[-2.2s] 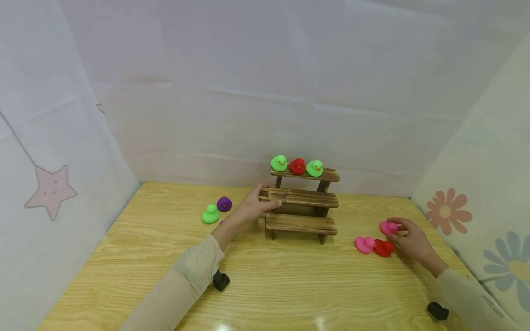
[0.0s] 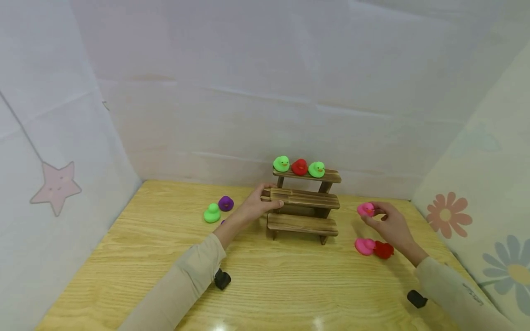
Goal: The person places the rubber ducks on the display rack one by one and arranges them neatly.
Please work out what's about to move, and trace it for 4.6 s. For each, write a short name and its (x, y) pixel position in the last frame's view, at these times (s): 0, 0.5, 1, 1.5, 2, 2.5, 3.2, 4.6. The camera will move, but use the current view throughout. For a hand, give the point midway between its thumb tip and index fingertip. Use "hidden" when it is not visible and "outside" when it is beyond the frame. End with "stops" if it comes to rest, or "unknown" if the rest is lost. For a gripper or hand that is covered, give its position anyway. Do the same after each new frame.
pink rubber duck: (366, 211) (348, 200) (328, 196) (306, 193) (289, 193) stops
right hand: (358, 211) (341, 202) (321, 199) (297, 196) (281, 195) (278, 194) (278, 194) (327, 220)

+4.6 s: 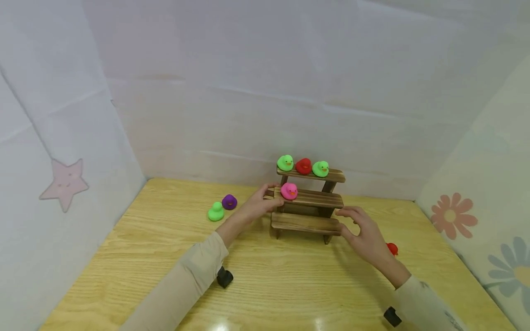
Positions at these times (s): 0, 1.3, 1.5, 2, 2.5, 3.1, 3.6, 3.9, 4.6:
red rubber duck: (393, 249) (393, 249) (393, 249) (391, 248) (391, 247) (386, 232) (370, 218) (355, 209) (339, 197)
right hand: (331, 219) (379, 247) (378, 247) (377, 247) (379, 247) (374, 234) (357, 221) (343, 213) (328, 200)

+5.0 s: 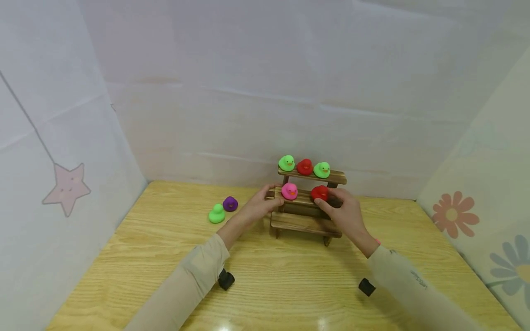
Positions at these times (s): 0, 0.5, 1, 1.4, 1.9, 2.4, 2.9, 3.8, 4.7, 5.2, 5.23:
red rubber duck: (320, 194) (310, 193) stops
right hand: (312, 196) (304, 195) (303, 194) (303, 195) (312, 197) (324, 206) (342, 216) (362, 244) stops

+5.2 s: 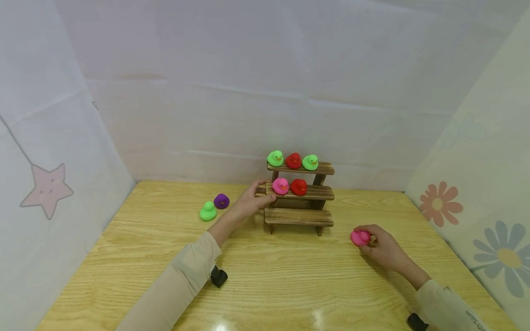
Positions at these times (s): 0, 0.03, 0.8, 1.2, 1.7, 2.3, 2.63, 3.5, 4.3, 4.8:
pink rubber duck: (360, 237) (360, 237) (352, 232) (353, 220) (349, 207) (338, 192) (329, 187) (318, 187) stops
right hand: (351, 239) (350, 239) (344, 233) (344, 221) (339, 207) (328, 194) (320, 190) (310, 189) (310, 190) (320, 194)

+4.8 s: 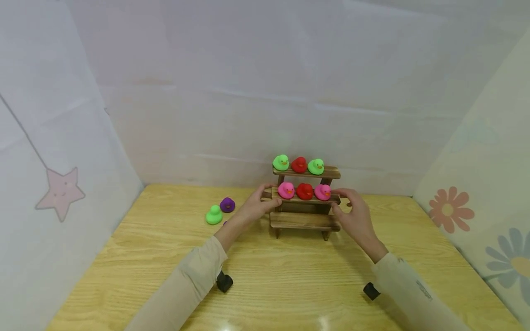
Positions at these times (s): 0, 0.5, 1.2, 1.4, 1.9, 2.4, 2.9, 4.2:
left hand: (271, 193) (270, 188) (261, 189) (256, 192) (225, 196) (209, 210) (210, 216) (210, 214)

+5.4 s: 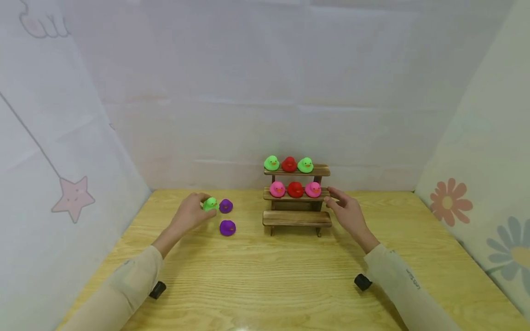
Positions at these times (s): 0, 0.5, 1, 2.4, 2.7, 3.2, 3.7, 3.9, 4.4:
green rubber duck: (210, 204) (232, 202) (261, 205) (280, 217) stops
left hand: (207, 206) (228, 204) (256, 207) (274, 215) (274, 215) (271, 216) (270, 215) (268, 214) (254, 211)

